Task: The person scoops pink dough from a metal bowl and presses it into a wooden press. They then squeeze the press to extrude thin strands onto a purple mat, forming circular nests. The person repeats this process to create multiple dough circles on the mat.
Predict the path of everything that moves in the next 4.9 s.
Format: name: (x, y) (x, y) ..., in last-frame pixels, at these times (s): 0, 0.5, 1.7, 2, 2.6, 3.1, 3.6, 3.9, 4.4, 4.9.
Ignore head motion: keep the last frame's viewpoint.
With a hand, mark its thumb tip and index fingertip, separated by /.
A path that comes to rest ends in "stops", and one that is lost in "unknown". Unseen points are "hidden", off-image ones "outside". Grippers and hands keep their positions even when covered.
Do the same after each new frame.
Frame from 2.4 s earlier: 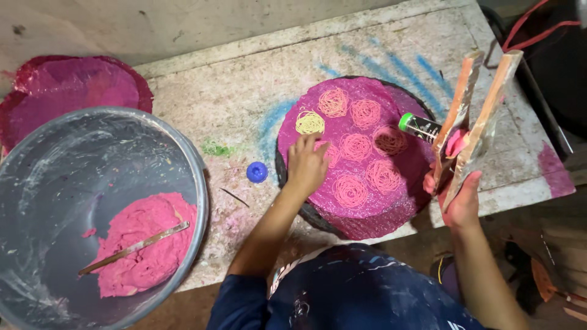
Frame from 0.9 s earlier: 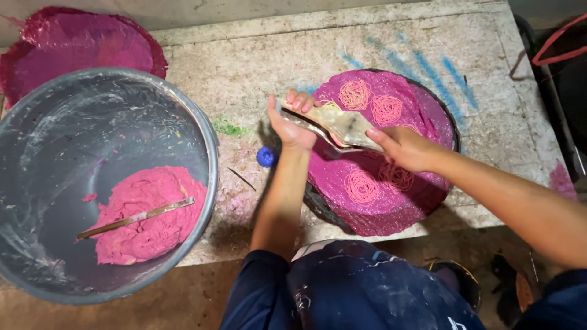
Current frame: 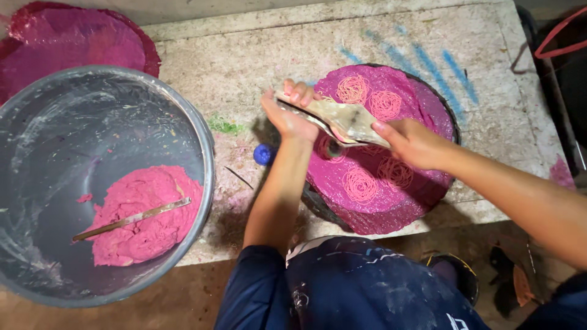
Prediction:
wooden dough press with barrel: (338, 134) (336, 119) (486, 143) (477, 152) (481, 163) (481, 163) (481, 163) (478, 158) (362, 218) outside
wooden press plunger: (349, 120) (351, 109) (476, 137) (466, 151) (474, 164) (474, 164) (474, 164) (470, 156) (369, 192) outside
purple mat with eight dough nests: (371, 142) (371, 142) (368, 151) (367, 150) (369, 142) (256, 96) (246, 87) stops
left hand: (271, 87)/(288, 97) (298, 94)/(324, 108) (297, 155)/(284, 142) (299, 144)/(292, 136) (298, 111)/(300, 103) (186, 73)/(190, 65) (241, 139)/(237, 113) (277, 174)/(269, 149) (358, 233)/(362, 187) (196, 323)/(216, 289)
right hand: (379, 124)/(388, 147) (377, 117)/(384, 134) (479, 161)/(502, 163) (477, 177)/(502, 170) (444, 110)/(447, 106) (323, 64)/(324, 56) (463, 182)/(502, 164) (475, 186)/(499, 177) (414, 224)/(408, 203) outside/(263, 300)

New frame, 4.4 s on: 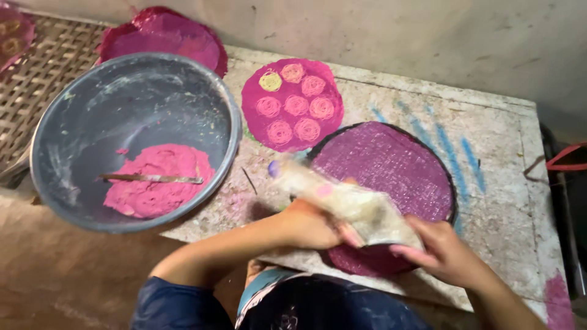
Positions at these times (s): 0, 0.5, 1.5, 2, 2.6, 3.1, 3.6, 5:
wooden dough press with barrel: (353, 223) (184, 244) (43, 146) (71, 160) (107, 150) (91, 166) (80, 160) (30, 154)
wooden press plunger: (367, 211) (225, 262) (61, 84) (112, 101) (116, 92) (100, 103) (89, 101) (35, 108)
lump of pink dough: (160, 181) (160, 181) (160, 181) (160, 181) (160, 181) (160, 181) (160, 181) (187, 186)
left hand: (347, 237)/(362, 199) (190, 257)/(216, 238) (77, 143)/(52, 116) (103, 177)/(109, 163) (138, 165)/(140, 153) (131, 181)/(76, 126) (112, 168)/(80, 127) (65, 152)/(23, 129)
right hand: (397, 252)/(398, 233) (241, 260)/(255, 243) (100, 133)/(94, 119) (126, 104)/(95, 95) (143, 128)/(132, 113) (102, 109)/(103, 87) (106, 110)/(84, 92) (137, 157)/(141, 149)

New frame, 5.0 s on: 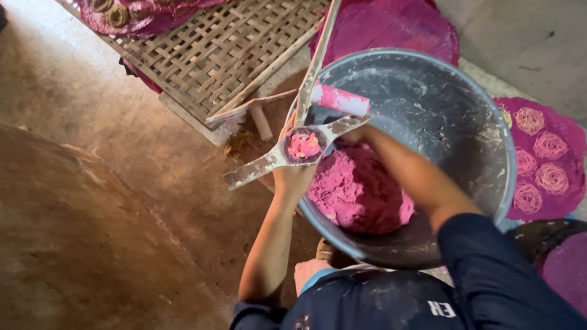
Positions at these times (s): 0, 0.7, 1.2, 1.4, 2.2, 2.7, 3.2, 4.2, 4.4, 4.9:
wooden dough press with barrel: (303, 146) (306, 150) (306, 150) (306, 149) (330, 157) (352, 180) (337, 151) (355, 168) (356, 181) (359, 183)
wooden press plunger: (310, 92) (317, 93) (314, 95) (317, 95) (353, 104) (397, 150) (365, 106) (395, 117) (405, 153) (401, 157)
flat wooden dough spatula: (399, 226) (399, 226) (376, 157) (371, 143) (389, 212) (409, 210) (416, 181) (407, 174) (430, 192) (421, 199)
left hand: (322, 148)/(300, 115) (324, 152)/(307, 116) (324, 153)/(306, 118) (322, 153)/(305, 119) (338, 158)/(333, 127) (366, 186)/(367, 160) (351, 161)/(350, 126) (357, 158)/(353, 124) (374, 192)/(379, 156) (369, 195)/(378, 156)
right hand: (322, 140)/(323, 131) (337, 232)/(317, 203) (378, 154)/(391, 141) (390, 152)/(385, 142) (447, 221)/(431, 212) (429, 210)/(421, 198) (453, 203)/(443, 179) (428, 190)/(416, 180) (405, 200)/(399, 192) (395, 205)/(394, 194)

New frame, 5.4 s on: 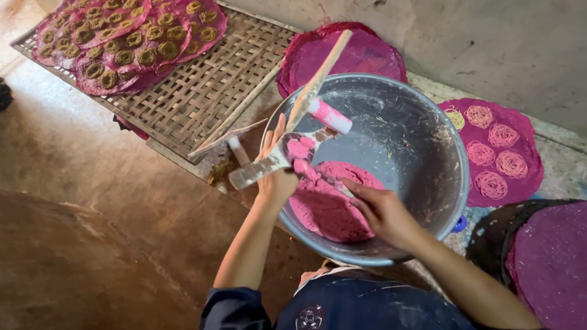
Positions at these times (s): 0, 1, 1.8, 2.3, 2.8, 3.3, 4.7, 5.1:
wooden dough press with barrel: (297, 149) (510, 256) outside outside outside outside outside outside
wooden press plunger: (307, 101) outside outside outside outside outside outside outside
flat wooden dough spatula: (336, 184) (345, 201) stops
left hand: (309, 155)/(293, 124) (531, 287)/(543, 258) outside (579, 209)/outside (553, 187)/(566, 190) (563, 180)/(581, 183) outside outside
right hand: (353, 199)/(342, 176) outside outside outside outside outside outside outside

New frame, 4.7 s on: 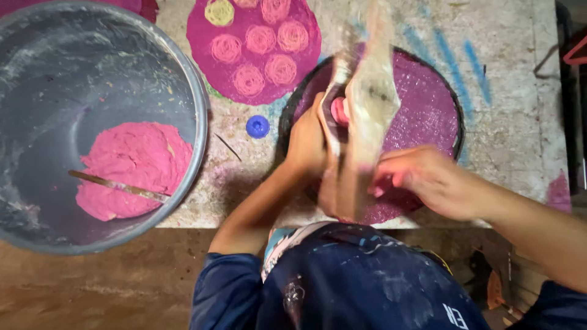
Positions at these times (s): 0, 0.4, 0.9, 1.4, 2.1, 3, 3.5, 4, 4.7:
wooden dough press with barrel: (338, 115) (363, 125) (340, 121) (332, 116) (348, 99) (379, 67) (386, 103) (343, 145) (326, 137)
wooden press plunger: (372, 96) (399, 100) (355, 104) (347, 99) (365, 81) (410, 53) (414, 89) (357, 127) (336, 118)
round purple mat: (393, 133) (393, 133) (393, 133) (393, 133) (393, 133) (376, 147) (375, 146) (380, 145) (380, 145)
round black woven tray: (374, 133) (374, 133) (374, 133) (374, 133) (374, 133) (371, 145) (369, 148) (375, 146) (375, 146)
left hand: (353, 133)/(336, 101) (324, 147)/(353, 67) (258, 58)/(276, 64) (246, 51)/(265, 60) (263, 36)/(285, 42) (303, 104)/(297, 83) (306, 182)/(295, 158) (251, 77)/(278, 91) (232, 72)/(258, 89)
right hand: (401, 177)/(373, 185) (438, 132)/(409, 165) (379, 120)/(387, 150) (371, 113)/(378, 140) (388, 95)/(396, 121) (438, 85)/(407, 110) (443, 116)/(410, 137) (386, 136)/(392, 168) (362, 128)/(375, 154)

